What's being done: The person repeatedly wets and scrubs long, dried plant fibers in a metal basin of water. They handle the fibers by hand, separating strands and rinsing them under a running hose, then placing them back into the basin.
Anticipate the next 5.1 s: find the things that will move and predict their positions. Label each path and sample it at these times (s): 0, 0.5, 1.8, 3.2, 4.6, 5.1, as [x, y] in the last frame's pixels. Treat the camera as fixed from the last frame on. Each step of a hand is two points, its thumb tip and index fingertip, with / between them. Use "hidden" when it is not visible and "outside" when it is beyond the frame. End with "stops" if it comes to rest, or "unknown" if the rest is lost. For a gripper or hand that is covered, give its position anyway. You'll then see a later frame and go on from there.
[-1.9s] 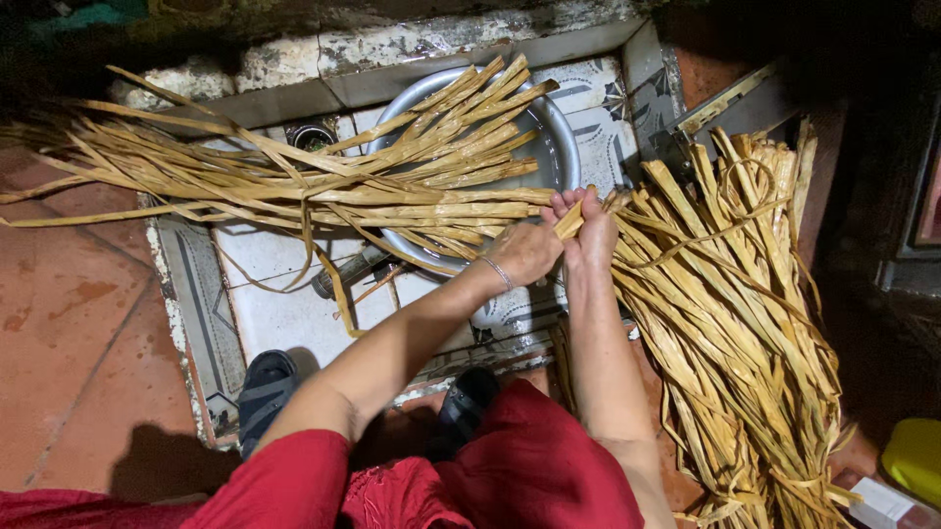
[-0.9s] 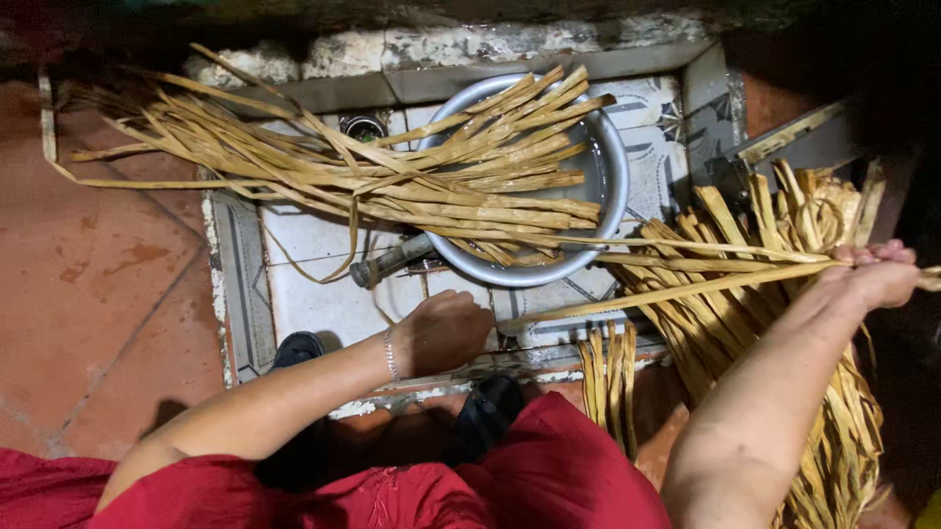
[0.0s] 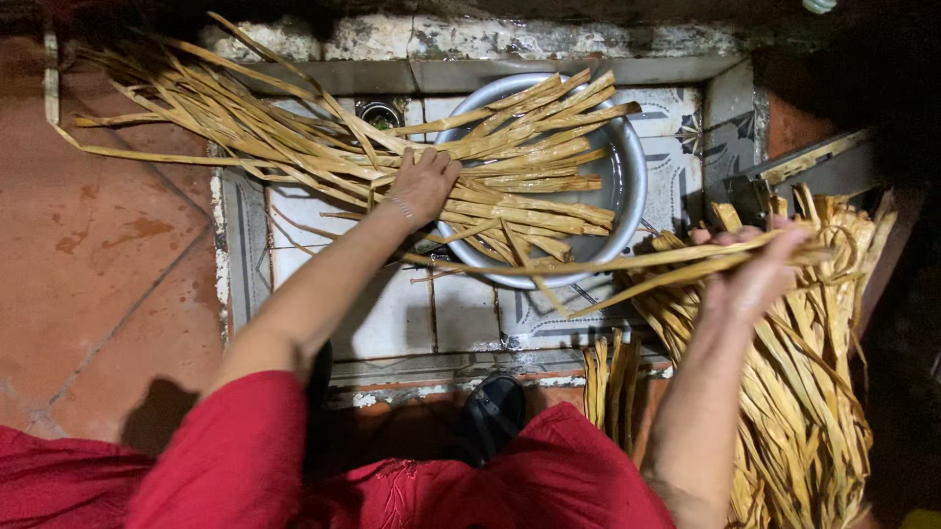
small bunch of tan fiber strips: [588, 279] [532, 321] [555, 296] [657, 272] [600, 275] [606, 266]
left hand: [442, 185]/[450, 171] [473, 188]/[471, 190] [567, 245]/[564, 241] [402, 296]/[411, 287] [527, 255]/[526, 249] [645, 219]/[650, 215]
right hand: [807, 230]/[770, 222] [595, 226]/[570, 230] [618, 217]/[597, 214] [862, 257]/[841, 257] [673, 214]/[661, 206] [688, 214]/[670, 187]

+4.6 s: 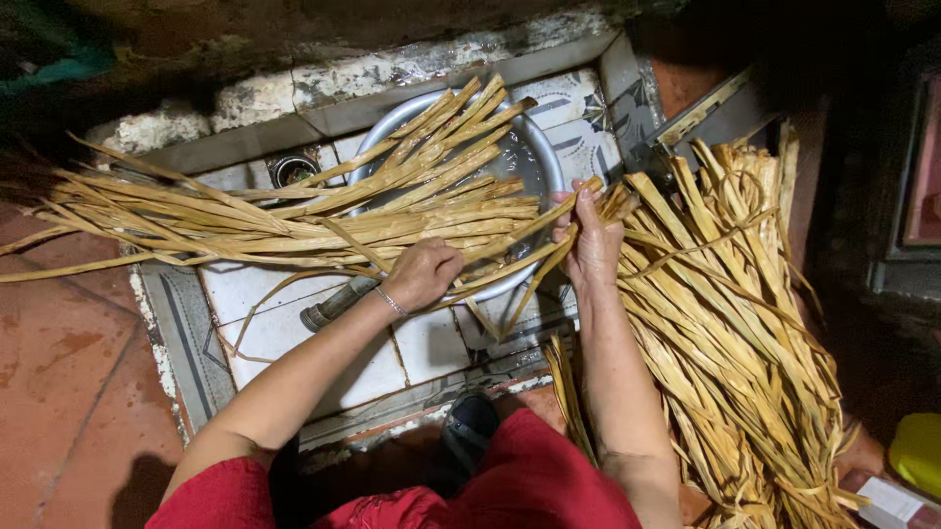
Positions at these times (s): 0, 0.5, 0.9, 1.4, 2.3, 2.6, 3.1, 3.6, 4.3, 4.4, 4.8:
small bunch of tan fiber strips: [537, 264] [533, 258] [535, 252] [574, 216] [599, 241] [649, 245] [650, 202] [624, 153] [473, 204] [458, 223] [450, 228]
large loose bundle of tan fiber strips: [312, 223] [312, 223] [312, 223] [312, 223] [312, 223] [312, 223] [312, 223] [312, 223] [290, 218] [291, 224] [289, 235]
left hand: [463, 264]/[462, 258] [556, 201]/[562, 197] [577, 189]/[559, 198] [586, 206]/[571, 220] [530, 288]/[520, 286] [473, 314]/[468, 319] [437, 292]/[432, 204] [537, 246]/[531, 233] [400, 182]/[423, 163] [421, 209]/[433, 181] [445, 241]/[444, 222]
right hand: [585, 189]/[575, 184] [588, 188]/[570, 165] [602, 167]/[579, 160] [632, 139]/[615, 151] [786, 158]/[786, 157] [886, 198]/[869, 193] outside/[926, 82] outside [492, 207]/[453, 183] [487, 235]/[452, 194] [466, 247]/[463, 230]

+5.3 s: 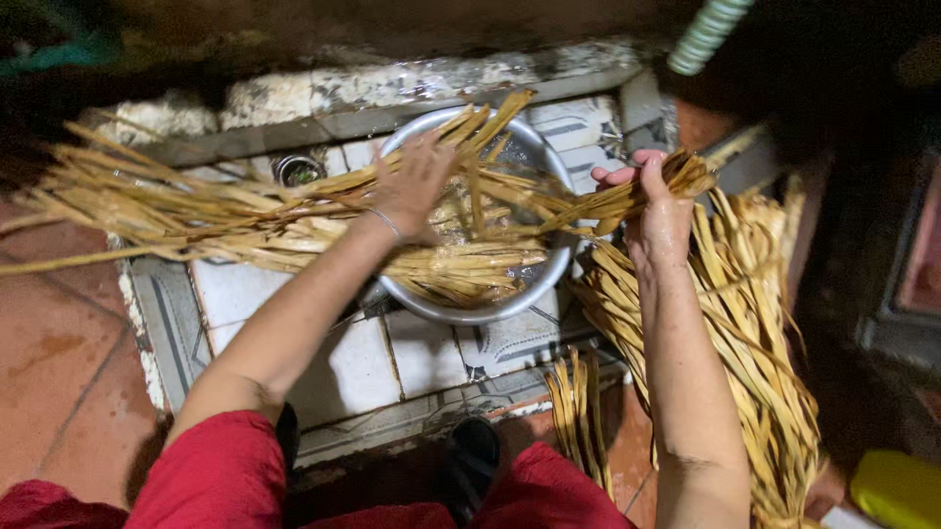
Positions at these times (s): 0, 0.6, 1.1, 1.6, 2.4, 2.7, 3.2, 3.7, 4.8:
small bunch of tan fiber strips: [544, 206] [664, 294] [643, 345] outside outside [569, 435] stops
small bunch of tan fiber strips: hidden hidden hidden hidden hidden hidden hidden [387, 321] [474, 332]
left hand: [445, 243]/[454, 147] [621, 292]/[657, 200] unknown
right hand: [651, 154]/[637, 155] [874, 223]/[829, 207] [569, 330]/[592, 287] outside outside [649, 469]/[668, 454] [548, 334]/[546, 322] [548, 271]/[530, 259] [681, 227]/[680, 215]

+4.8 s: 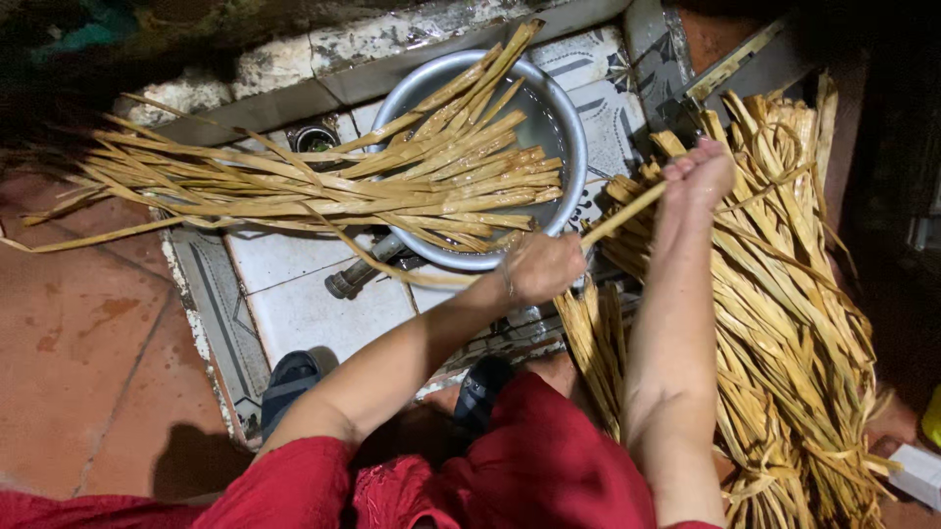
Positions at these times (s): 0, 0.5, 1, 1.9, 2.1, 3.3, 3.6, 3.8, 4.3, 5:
small bunch of tan fiber strips: [493, 279] [545, 264] [545, 222] [487, 249] [501, 247] [506, 177] [495, 190] [507, 200] [562, 214] [572, 233]
left hand: [573, 263]/[560, 261] [488, 295]/[483, 293] [351, 283]/[344, 280] [435, 218]/[431, 212] [440, 250]/[439, 244] [542, 131]/[538, 149] [552, 131]/[547, 154] [555, 159]/[551, 186] [549, 233]/[538, 243] [444, 291]/[439, 285]
right hand: [705, 147]/[703, 135] [823, 132]/[820, 123] unknown

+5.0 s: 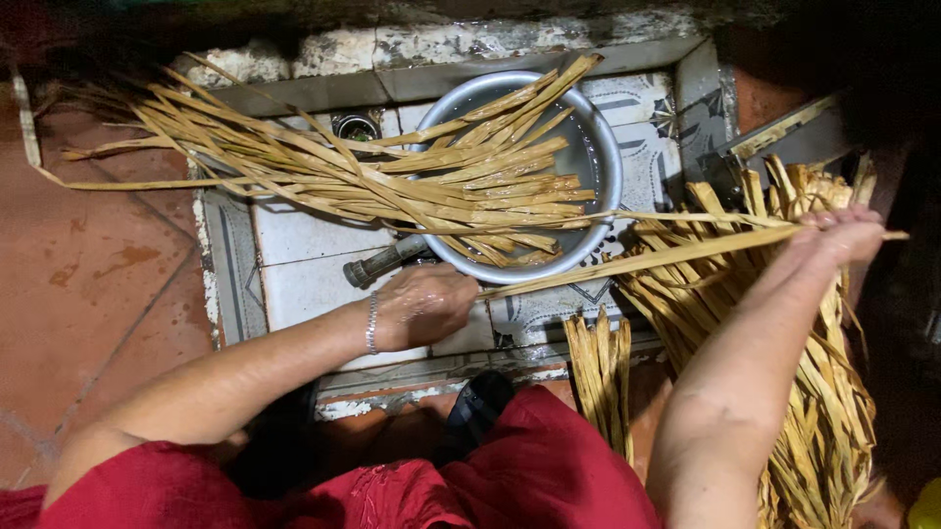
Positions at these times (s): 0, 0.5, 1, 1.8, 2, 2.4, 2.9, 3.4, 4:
small bunch of tan fiber strips: [595, 270] [564, 271] [566, 233] [573, 212] [565, 218] [579, 171] [540, 143] [562, 158] [591, 159]
left hand: [463, 305]/[460, 298] [367, 287]/[356, 289] [291, 246]/[297, 234] [441, 133]/[438, 132] [477, 148]/[477, 162] [536, 154]/[545, 148] [623, 72]/[612, 96] [643, 95]/[632, 103] [623, 111]/[615, 132]
right hand: [879, 216]/[871, 211] outside/[929, 234] unknown

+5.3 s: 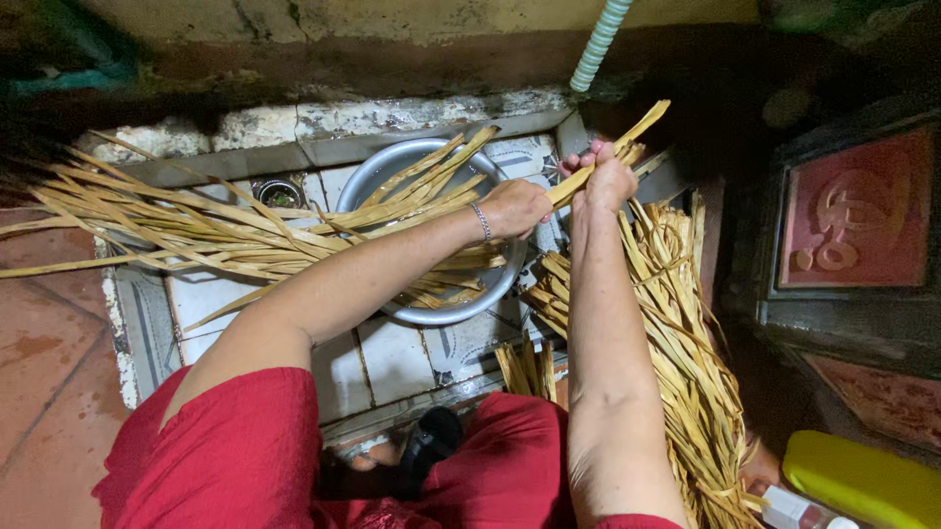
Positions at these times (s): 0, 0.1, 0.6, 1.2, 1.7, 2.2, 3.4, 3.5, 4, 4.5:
small bunch of tan fiber strips: [515, 217] [512, 220] [520, 220] [479, 248] [458, 256] [467, 236] [504, 329] [503, 335] [494, 243] [494, 235]
left hand: [548, 202]/[542, 222] [546, 208]/[540, 228] [516, 225]/[509, 245] [424, 258]/[414, 265] [312, 268]/[314, 269] [221, 249]/[228, 241] [417, 201]/[418, 192] [435, 197]/[432, 188] [460, 222]/[456, 212] [558, 125]/[554, 130]
right hand: [610, 137]/[598, 142] [614, 139]/[603, 143] [633, 152]/[632, 151] [697, 201]/[697, 200] [750, 211]/[740, 207] [708, 156]/[695, 150] [558, 187]/[546, 204] [550, 181]/[532, 197] [571, 135]/[576, 140] [564, 119]/[546, 112]

